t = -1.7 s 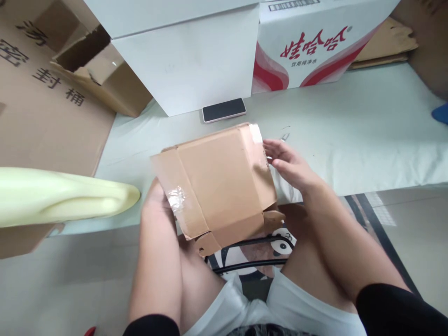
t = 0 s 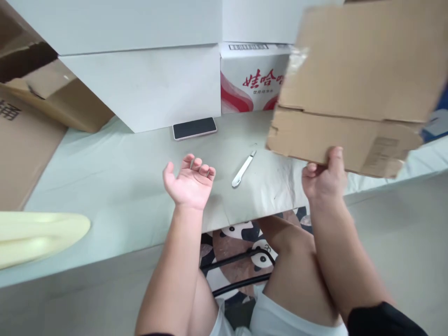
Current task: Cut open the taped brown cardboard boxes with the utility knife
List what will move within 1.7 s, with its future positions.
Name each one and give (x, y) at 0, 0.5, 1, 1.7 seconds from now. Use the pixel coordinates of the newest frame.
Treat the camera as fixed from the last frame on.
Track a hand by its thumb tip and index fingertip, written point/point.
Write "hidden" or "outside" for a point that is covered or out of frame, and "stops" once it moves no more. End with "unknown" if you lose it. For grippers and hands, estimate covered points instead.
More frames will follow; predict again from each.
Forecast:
flattened brown cardboard box: (354, 89) (390, 45) (338, 53) (338, 53)
left hand: (166, 163)/(187, 159) (172, 162)/(187, 159) (169, 153)/(186, 158) (103, 183)/(108, 189)
right hand: (330, 138)/(327, 151) (383, 92)/(392, 87) (329, 73)/(327, 78) (218, 130)/(218, 128)

